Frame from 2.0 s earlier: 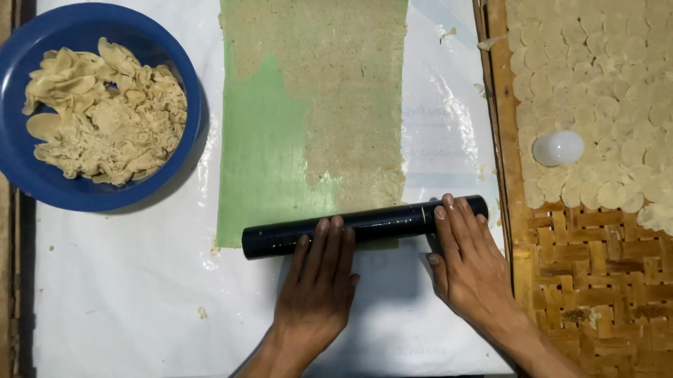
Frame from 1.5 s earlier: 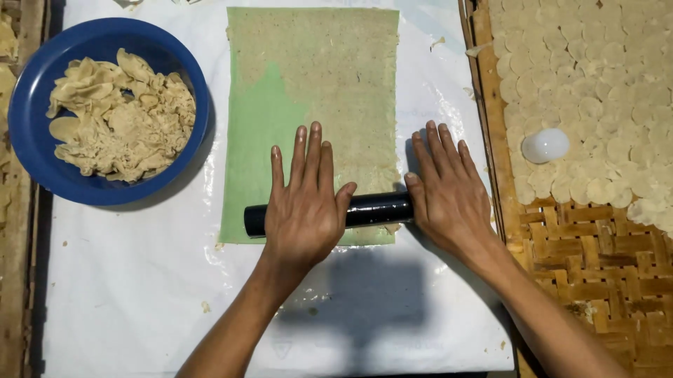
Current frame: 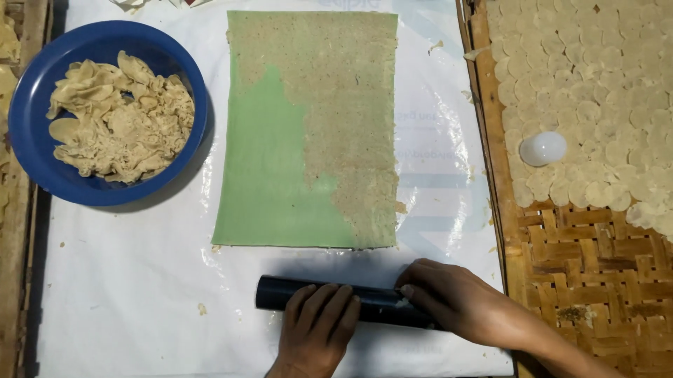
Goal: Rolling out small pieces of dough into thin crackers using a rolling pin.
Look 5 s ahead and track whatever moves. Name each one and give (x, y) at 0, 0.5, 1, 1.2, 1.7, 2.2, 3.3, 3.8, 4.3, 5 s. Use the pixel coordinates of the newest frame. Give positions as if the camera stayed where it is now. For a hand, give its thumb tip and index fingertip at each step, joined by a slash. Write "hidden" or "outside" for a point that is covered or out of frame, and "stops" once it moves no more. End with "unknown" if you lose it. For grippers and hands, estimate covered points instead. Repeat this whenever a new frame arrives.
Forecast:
black rolling pin: (370, 306) (372, 286) (365, 279) (355, 232) (356, 216) (362, 243) (375, 302) (371, 300) (359, 277) (358, 229)
thin dough scrap: (401, 208) (401, 208) (401, 208) (401, 208) (401, 208) (401, 208) (401, 208) (385, 212) (402, 222) (402, 222)
left hand: (352, 313)/(357, 298) (362, 305)/(355, 291) (366, 295)/(370, 257) (354, 243)/(356, 210) (364, 213)/(340, 168) (362, 275)/(344, 227) (366, 319)/(352, 292) (369, 315)/(351, 286) (366, 297)/(342, 257) (364, 283)/(326, 245)
right hand: (409, 295)/(403, 295) (380, 223)/(380, 216) (415, 232)/(408, 213) (417, 217)/(419, 200) (404, 185)/(415, 138) (415, 253)/(425, 202) (411, 300)/(397, 289) (398, 221)/(390, 212) (423, 196)/(420, 176) (328, 217)/(310, 182)

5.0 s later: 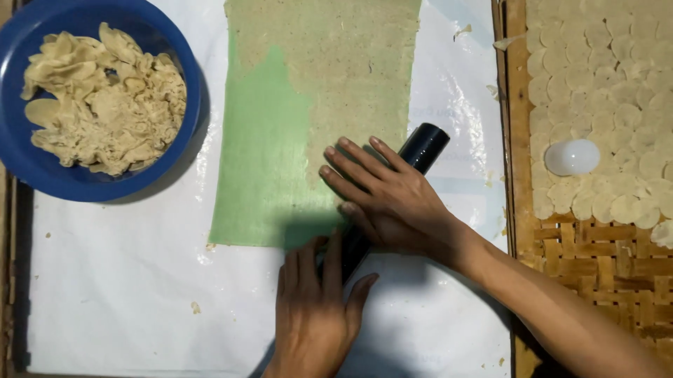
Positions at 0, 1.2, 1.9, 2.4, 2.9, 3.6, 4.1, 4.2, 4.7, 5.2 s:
black rolling pin: (371, 218) (353, 222) (426, 236) (397, 198) (277, 165) stops
thin dough scrap: (424, 213) (424, 213) (424, 213) (424, 213) (443, 205) (443, 172) (440, 157) (450, 156) (457, 196) (446, 243)
left hand: (375, 275)/(337, 233) (354, 282)/(323, 244) (425, 311)/(383, 265) (391, 315)/(345, 264) (326, 261)/(288, 225) (325, 266)/(290, 234) stops
right hand: (341, 205)/(323, 167) (274, 219)/(265, 169) (445, 245)/(441, 197) (462, 256)/(458, 220) (419, 265)/(426, 221) (436, 231)/(430, 187) (447, 224)/(432, 167) (454, 219)/(445, 164) (452, 254)/(454, 204) (444, 253)/(449, 240)

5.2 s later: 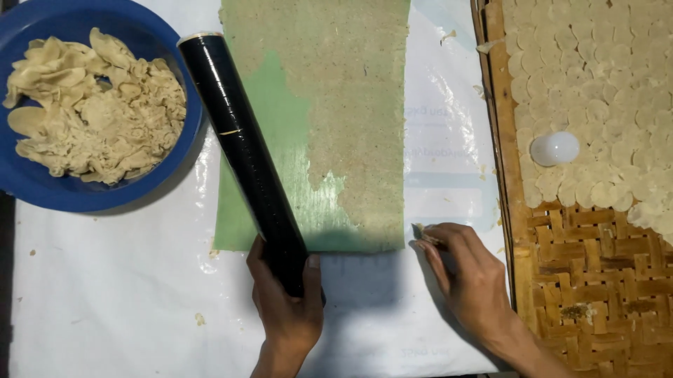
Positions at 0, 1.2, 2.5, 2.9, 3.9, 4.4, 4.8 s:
black rolling pin: (250, 168) (254, 167) (258, 173) (407, 179) (373, 219) (364, 211) (372, 235)
thin dough scrap: (426, 234) (341, 238) (370, 242) stops
left hand: (309, 263)/(268, 232) (310, 254)/(273, 226) (309, 258)/(271, 228) (310, 265)/(299, 213) (350, 260)/(335, 203) (340, 168)/(310, 121) (342, 217)/(321, 167)
right hand: (426, 245)/(430, 232) (358, 228)/(344, 207) (336, 257)/(328, 245) (394, 268)/(391, 250) (409, 221)/(419, 167) (393, 152)/(404, 115) (409, 200)/(411, 153)

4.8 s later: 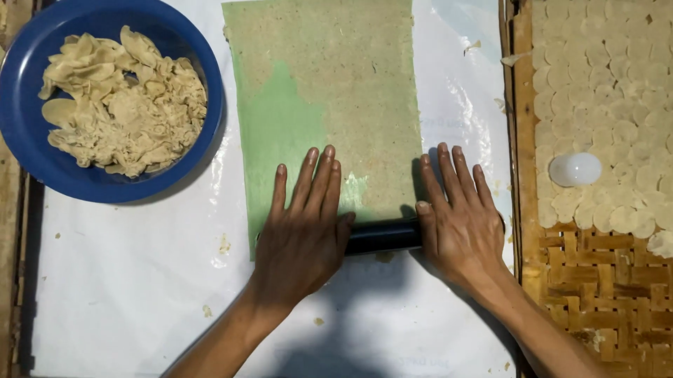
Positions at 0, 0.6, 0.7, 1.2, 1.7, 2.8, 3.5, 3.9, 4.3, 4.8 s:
black rolling pin: (381, 235) (381, 273) (381, 281) (387, 296) (391, 299) (369, 250) (367, 162) (368, 191) (360, 236) (373, 229)
thin dough scrap: (385, 256) (385, 256) (390, 261) (383, 300) (382, 236) (350, 184) hidden hidden hidden hidden
left hand: (352, 215)/(334, 164) (356, 307)/(345, 260) (349, 310)/(345, 274) (347, 315)/(346, 299) (349, 319)/(354, 300) (334, 260)/(333, 224) (355, 143)/(339, 91) (334, 220)/(327, 165) (332, 276)/(319, 232) (339, 245)/(344, 205)
right hand: (421, 202)/(426, 155) (430, 297)/(440, 251) (430, 311)/(438, 265) (384, 314)/(370, 279) (384, 236)/(381, 223) (393, 180)/(394, 152) (404, 142)/(413, 96) (392, 220)/(413, 164) (369, 289)/(383, 247) (374, 238)/(370, 203)

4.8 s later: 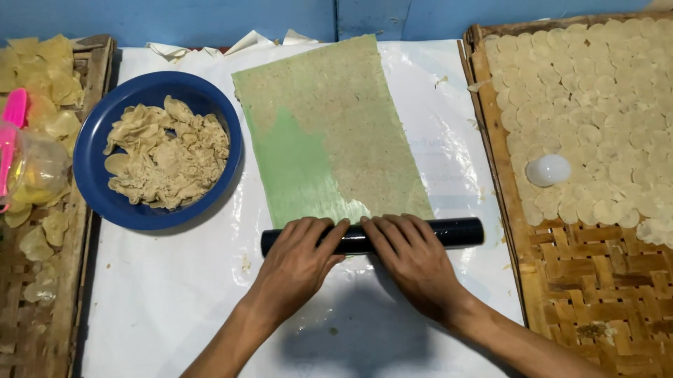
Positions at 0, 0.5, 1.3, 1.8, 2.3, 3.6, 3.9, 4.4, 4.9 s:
black rolling pin: (372, 238) (373, 170) (375, 246) (350, 295) (340, 289) (349, 293) (349, 292) (350, 290) (359, 211)
left hand: (343, 255)/(345, 219) (350, 184)/(350, 155) (352, 288)/(345, 244) (332, 313)/(326, 280) (326, 295)/(321, 276) (333, 314)/(325, 284) (333, 311)/(324, 283) (332, 307)/(323, 277) (340, 225)/(340, 189)
right hand: (374, 248)/(367, 215) (404, 148)/(416, 130) (424, 294)/(429, 249) (295, 219)/(284, 182) (205, 150)/(217, 157) (375, 216)/(373, 212) (368, 234)/(366, 201) (399, 227)/(370, 205) (401, 204)/(403, 185)

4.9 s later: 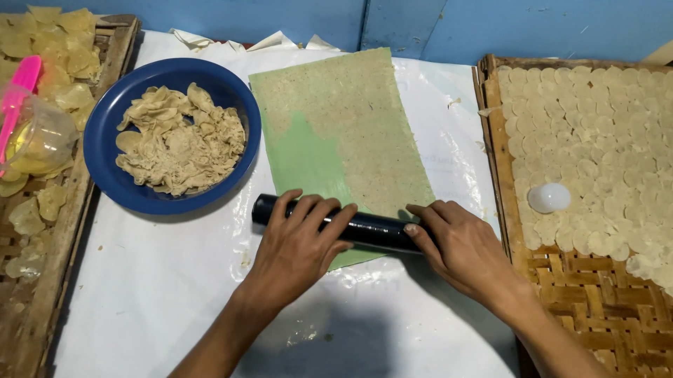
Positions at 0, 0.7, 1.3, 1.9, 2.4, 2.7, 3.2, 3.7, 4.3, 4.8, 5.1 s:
black rolling pin: (368, 229) (373, 207) (374, 216) (370, 249) (363, 289) (360, 314) (360, 313) (364, 311) (368, 223) (371, 246) (373, 271)
small lump of dough: (378, 225) (381, 213) (381, 213) (381, 213) (386, 273) (381, 306) (375, 310) (374, 230) hidden hidden hidden
left hand: (348, 242)/(351, 205) (366, 197)/(352, 163) (376, 185)/(363, 143) (365, 260)/(356, 211) (350, 325)/(342, 294) (352, 329)/(340, 293) (351, 329)/(342, 296) (354, 327)/(350, 289) (373, 223)/(349, 199) (368, 262)/(354, 214) (363, 314)/(357, 265)
right hand: (411, 226)/(412, 207) (410, 194)/(416, 154) (408, 211)/(419, 173) (409, 285)/(415, 237) (406, 335)/(419, 297) (401, 332)/(396, 297) (398, 323)/(384, 315) (393, 237)/(388, 227) (414, 195)/(409, 183) (420, 243)/(421, 203) (427, 297)/(434, 254)

